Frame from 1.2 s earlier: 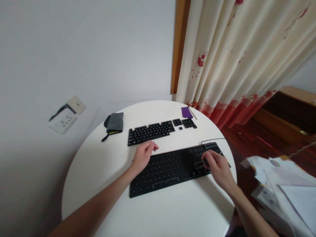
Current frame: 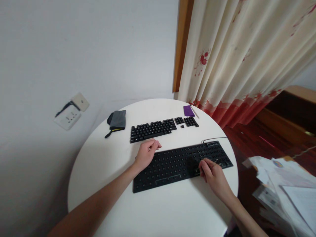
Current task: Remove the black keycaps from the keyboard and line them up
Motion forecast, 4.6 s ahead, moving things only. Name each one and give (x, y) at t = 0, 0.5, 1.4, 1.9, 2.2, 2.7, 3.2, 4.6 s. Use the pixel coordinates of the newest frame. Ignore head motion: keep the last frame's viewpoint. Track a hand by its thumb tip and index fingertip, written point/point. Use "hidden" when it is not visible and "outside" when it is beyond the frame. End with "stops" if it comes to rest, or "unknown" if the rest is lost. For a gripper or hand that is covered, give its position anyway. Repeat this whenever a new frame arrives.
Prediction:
wire keycap puller: (206, 167) (210, 165) (173, 147) (174, 144) (175, 144) (179, 139) (173, 146) (178, 130)
black keycap: (197, 172) (198, 170) (164, 149) (164, 148) (165, 149) (164, 146) (164, 145) (174, 132)
left hand: (158, 142)/(161, 148) (160, 142)/(162, 150) (166, 149)/(165, 149) (166, 151)/(166, 147) (164, 150)/(166, 147) (162, 147)/(164, 145) (163, 147)/(162, 145) (158, 142)/(162, 148)
right hand: (201, 161)/(201, 171) (206, 157)/(205, 166) (165, 145)/(165, 151) (169, 142)/(168, 147) (170, 142)/(169, 147) (175, 137)/(172, 145) (165, 148)/(163, 146) (176, 134)/(177, 133)

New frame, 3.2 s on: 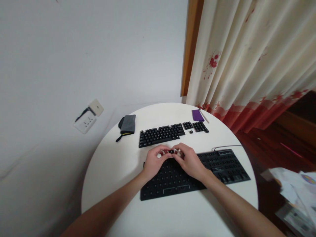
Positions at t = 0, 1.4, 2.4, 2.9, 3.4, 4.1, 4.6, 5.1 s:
wire keycap puller: (182, 153) (187, 135) (226, 162) (226, 177) (223, 177) (213, 164) (185, 150) (188, 154)
black keycap: (172, 151) (183, 137) stops
black keycap: hidden hidden hidden (215, 181) (215, 181) (197, 168) (172, 154) (176, 158)
left hand: (171, 154)/(171, 152) (167, 148)/(170, 154) (167, 148)/(170, 154) (167, 148)/(170, 153) (167, 148)/(170, 154) (172, 154)/(175, 152) (172, 155)/(175, 151) (175, 158)/(177, 157)
right hand: (174, 155)/(171, 153) (184, 139)/(185, 138) (224, 152)/(218, 161) (221, 170)/(221, 179) (214, 173)/(216, 182) (206, 158)/(205, 166) (178, 146)/(177, 154) (182, 150)/(180, 157)

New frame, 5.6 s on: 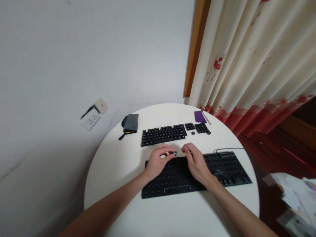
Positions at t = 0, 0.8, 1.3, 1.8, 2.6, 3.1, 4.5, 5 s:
wire keycap puller: (189, 151) (194, 136) (192, 134) (191, 134) (191, 134) (215, 138) (235, 178) (239, 179)
black keycap: (175, 153) (189, 139) (188, 137) stops
left hand: (175, 155)/(176, 152) (167, 146)/(171, 152) (167, 146)/(171, 153) (167, 146)/(171, 154) (169, 147)/(172, 154) (176, 156)/(179, 162) stops
right hand: (187, 150)/(182, 153) (191, 140)/(192, 140) (190, 139)/(191, 139) (190, 139)/(191, 139) (189, 139)/(190, 139) (212, 131)/(205, 138) (229, 168)/(227, 180) (235, 168)/(232, 180)

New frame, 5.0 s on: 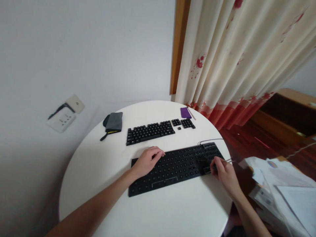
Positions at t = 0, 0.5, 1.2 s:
wire keycap puller: (218, 166) (182, 147) (174, 155)
black keycap: (206, 170) (168, 153) (164, 158)
left hand: (163, 152)/(165, 158) (162, 154)/(166, 145) (165, 157)/(166, 156)
right hand: (214, 156)/(212, 167) (175, 143)/(174, 153) (168, 149)/(168, 158)

